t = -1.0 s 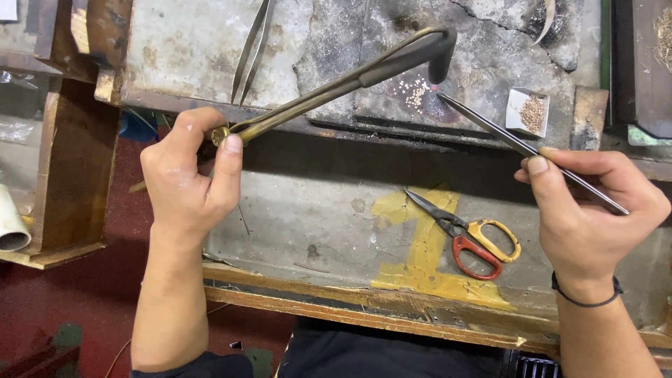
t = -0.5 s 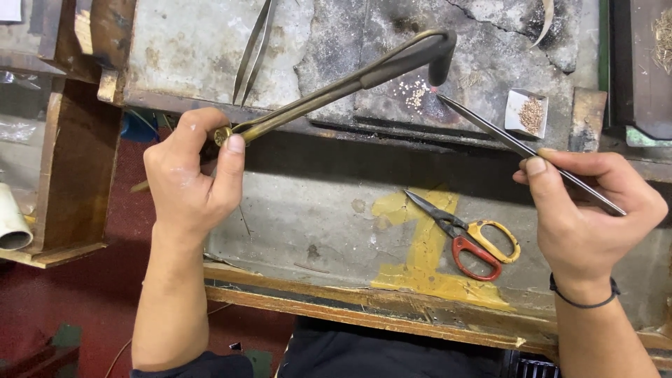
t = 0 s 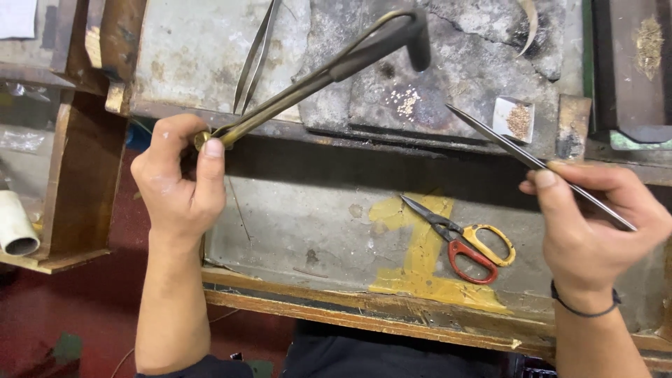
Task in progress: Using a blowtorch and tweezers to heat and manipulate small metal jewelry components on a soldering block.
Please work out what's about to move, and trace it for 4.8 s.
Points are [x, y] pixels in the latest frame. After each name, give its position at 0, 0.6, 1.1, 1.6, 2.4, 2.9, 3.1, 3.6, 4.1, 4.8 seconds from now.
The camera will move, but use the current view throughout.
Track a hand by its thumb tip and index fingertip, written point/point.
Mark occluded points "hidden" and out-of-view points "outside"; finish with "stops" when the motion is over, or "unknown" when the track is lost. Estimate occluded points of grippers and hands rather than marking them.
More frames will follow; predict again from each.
brass blowtorch with black nozzle: [304, 88] [298, 91] [300, 92] [303, 94] [302, 94] [305, 100] [308, 102] stops
long steel tweezers: [540, 166] [641, 180] [631, 178] [611, 177] [552, 170] [530, 172] [528, 170] [524, 165] [520, 164] [516, 162]
left hand: [211, 141]/[204, 129] [209, 145]/[202, 128] [211, 147]/[206, 132] [215, 147]/[212, 133] [215, 148]/[212, 133] [220, 147]/[216, 132] [224, 147]/[219, 134] [229, 146]/[226, 132] [227, 147]/[222, 131] [225, 147]/[220, 130]
right hand: [543, 166]/[557, 173] [641, 174]/[648, 178] [635, 179]/[644, 179] [595, 168]/[609, 163] [555, 170]/[559, 170] [535, 173]/[539, 177] [532, 169]/[538, 172] [528, 165]/[534, 168] [525, 163]/[531, 165] [521, 163]/[530, 164]

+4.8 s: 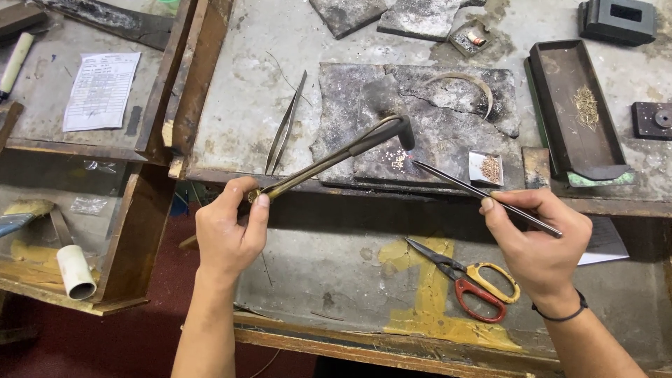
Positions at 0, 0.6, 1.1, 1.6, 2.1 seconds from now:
brass blowtorch with black nozzle: [323, 164] [323, 164] [325, 167] [310, 151] [308, 147]
long steel tweezers: [487, 198] [488, 197] [489, 198] [524, 208] [585, 211]
left hand: [261, 197]/[257, 185] [261, 198]/[257, 186] [263, 197]/[260, 187] [244, 196]/[241, 185] [241, 194]/[236, 186]
right hand: [491, 199]/[498, 199] [490, 199]/[497, 199] [492, 199]/[497, 199] [516, 202]/[526, 203] [587, 203]/[599, 209]

